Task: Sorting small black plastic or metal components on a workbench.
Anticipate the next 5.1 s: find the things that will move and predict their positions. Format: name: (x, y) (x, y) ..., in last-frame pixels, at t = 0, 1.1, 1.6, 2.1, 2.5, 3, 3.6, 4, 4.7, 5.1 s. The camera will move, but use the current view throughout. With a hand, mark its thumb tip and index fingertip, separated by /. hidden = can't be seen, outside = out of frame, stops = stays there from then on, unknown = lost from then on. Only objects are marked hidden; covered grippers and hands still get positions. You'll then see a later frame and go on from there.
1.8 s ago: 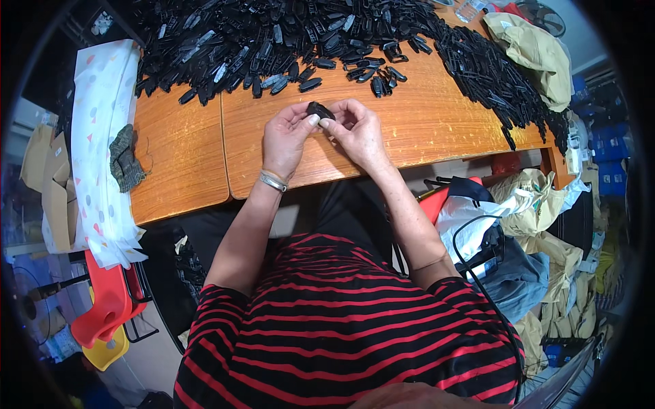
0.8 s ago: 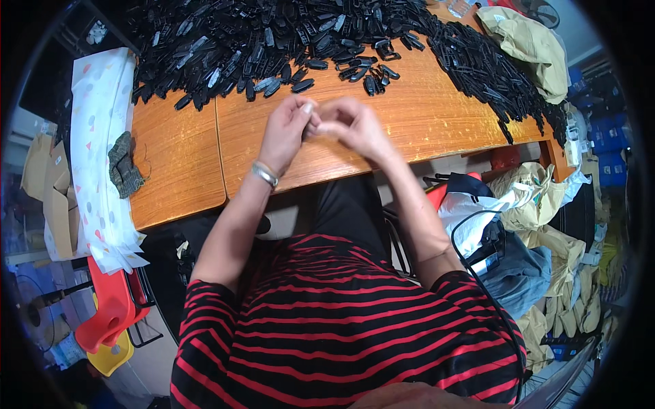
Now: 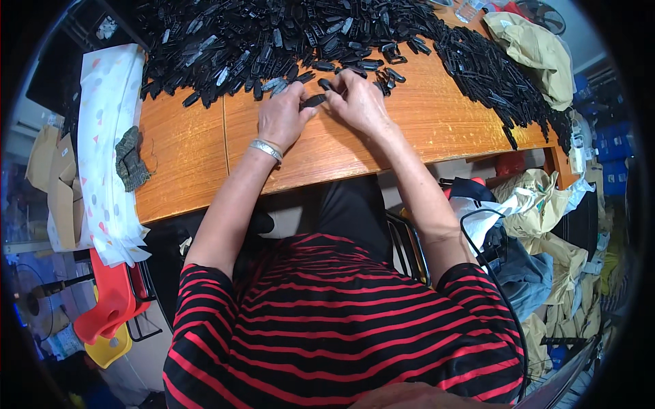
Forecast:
black plastic clip: hidden (302, 127) (307, 134) (310, 134) hidden hidden hidden (250, 164) hidden hidden
black plastic clip body: (313, 101) (311, 104) (316, 107) (313, 105) (317, 103) (319, 102) (316, 119) (251, 151) hidden hidden
black plastic clip frame: (327, 86) (327, 103) (326, 103) (322, 111) (330, 101) (326, 102) (317, 122) (251, 154) hidden hidden
black plastic clip body: (377, 90) (377, 90) (377, 90) (377, 90) (377, 90) (377, 90) (377, 90) (377, 90) (377, 90) (335, 114)
black plastic clip frame: hidden hidden hidden hidden hidden hidden hidden hidden (344, 85) (354, 103)
left hand: (314, 109)/(300, 99) (303, 95)/(313, 93) (314, 102)/(325, 105) (316, 103)/(326, 101) (322, 104)/(324, 100) (319, 106)/(319, 97) (305, 99)/(320, 115) (243, 128)/(256, 150) (261, 144)/(260, 136) (333, 120)/(333, 106)
right hand: (333, 90)/(342, 86) (329, 110)/(330, 99) (334, 104)/(324, 95) (325, 101)/(320, 92) (329, 107)/(327, 103) (330, 109)/(332, 98) (305, 134)/(318, 107) (307, 137)/(313, 118) (346, 90)/(350, 84) (353, 107)/(360, 97)

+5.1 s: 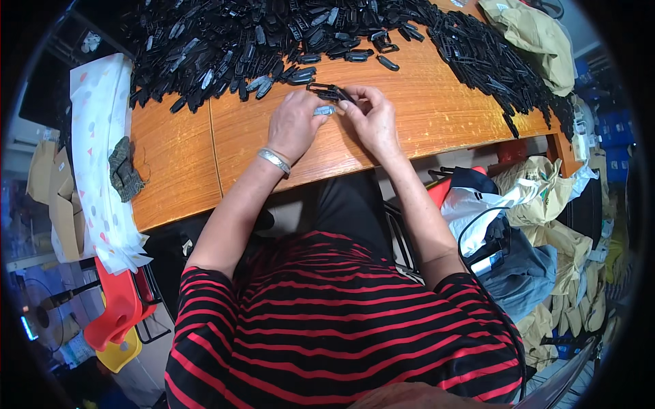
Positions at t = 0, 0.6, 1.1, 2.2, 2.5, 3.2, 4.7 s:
black plastic clip body: (324, 109) (316, 114) (314, 111) hidden hidden hidden (258, 130)
black plastic clip frame: (345, 96) (326, 108) (321, 112) hidden hidden hidden (259, 132)
black plastic clip body: (327, 95) (327, 95) (327, 95) (321, 104) (319, 106) (305, 99) (261, 122)
black plastic clip frame: (320, 87) (320, 87) (320, 87) (319, 82) (316, 85) (313, 96) (262, 124)
left hand: (324, 116)/(323, 101) (315, 117)/(317, 109) (309, 116)/(309, 106) (337, 97)/(333, 87) (315, 107)/(318, 97) (298, 95)/(302, 93) (247, 99)/(269, 113)
right hand: (344, 101)/(351, 89) (328, 114)/(328, 106) (323, 121)/(326, 109) (335, 76)/(337, 72) (323, 87)/(326, 80) (316, 105)/(320, 93) (289, 110)/(296, 95)

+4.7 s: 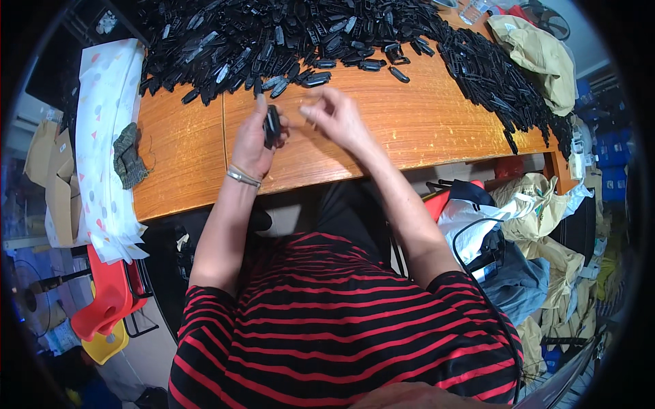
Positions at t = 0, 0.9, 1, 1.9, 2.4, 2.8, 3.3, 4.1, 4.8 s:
black plastic clip body: (315, 82) (337, 107) (336, 108) (323, 103) (319, 109) (324, 108) (322, 111) (311, 135) hidden
black plastic clip frame: hidden (343, 106) (340, 106) (330, 104) (339, 104) (331, 110) (329, 113) (316, 137) hidden
left hand: (261, 97)/(281, 113) (331, 98)/(324, 101) (331, 98)/(324, 101) (322, 108)/(323, 101) (317, 111)/(317, 100) (319, 114)/(319, 101) (320, 117)/(321, 103) (303, 131)/(313, 127) (180, 185)/(177, 182)
right hand: (301, 112)/(308, 98) (348, 104)/(349, 96) (345, 106)/(347, 99) (331, 112)/(337, 99) (334, 112)/(336, 104) (329, 119)/(331, 105) (327, 121)/(330, 106) (301, 145)/(302, 118) (392, 72)/(397, 66)

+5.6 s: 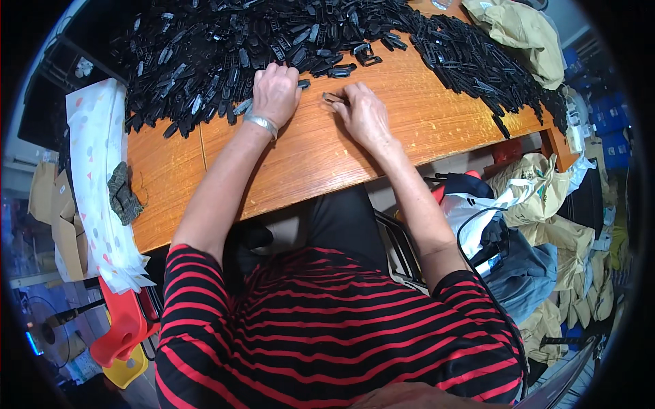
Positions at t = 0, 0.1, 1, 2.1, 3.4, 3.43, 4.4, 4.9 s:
black plastic clip frame: (334, 98) (329, 92) (318, 111) (294, 121) hidden hidden hidden hidden
black plastic clip body: (302, 85) (307, 93) (309, 109) (292, 118) hidden hidden hidden hidden
left hand: (295, 86)/(292, 79) (304, 94)/(300, 87) (308, 114)/(310, 101) (286, 95)/(303, 107) (295, 104)/(304, 114) stops
right hand: (338, 104)/(343, 94) (332, 99)/(337, 88) (318, 119)/(320, 108) (306, 115)/(312, 91) (312, 60)/(316, 57) (309, 62)/(314, 59) (356, 12)/(363, 11) (338, 17)/(347, 21)

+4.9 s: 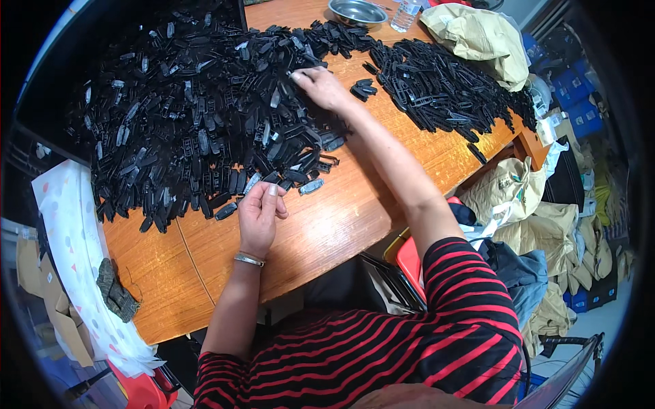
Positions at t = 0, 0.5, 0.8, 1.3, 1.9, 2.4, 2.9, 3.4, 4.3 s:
heap of black plastic parts: (212, 118) (215, 116) (219, 116) (219, 116) (213, 124) (209, 132) (208, 148) stops
black plastic clip body: hidden hidden hidden hidden hidden (283, 192) (283, 200) (290, 220) (270, 242)
black plastic clip frame: hidden hidden hidden hidden hidden (330, 113) (337, 131) (300, 206) (277, 241)
right hand: (304, 65)/(313, 66) (338, 69)/(345, 70) (379, 60)/(376, 58) (405, 64)/(401, 65) (356, 85)/(357, 83) (330, 112)/(329, 104) (330, 130)/(335, 123) (289, 209)/(291, 202) (286, 251)/(280, 232)

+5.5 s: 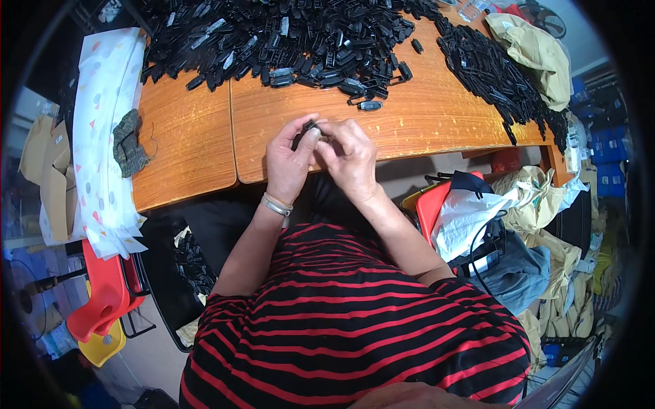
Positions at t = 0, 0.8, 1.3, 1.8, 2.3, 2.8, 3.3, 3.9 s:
black plastic clip body: (369, 105) (365, 106) (362, 106) (332, 117) (334, 117) (327, 111) (334, 113) (328, 131)
black plastic clip frame: (358, 100) (358, 100) (358, 100) (354, 95) (343, 114) (339, 115) (343, 115) (335, 131)
left hand: (316, 130)/(318, 116) (174, 220)/(172, 221) (342, 118)/(341, 107) (330, 110)/(335, 108) (330, 111)/(334, 105) (319, 108)/(327, 102) (329, 116)/(332, 104) (331, 112)/(339, 128)
right hand: (319, 139)/(325, 122) (367, 114)/(373, 102) (365, 111)/(371, 104) (357, 102)/(353, 95) (341, 107)/(336, 104) (342, 119)/(336, 108) (342, 123)/(344, 112) (323, 141)/(333, 121)

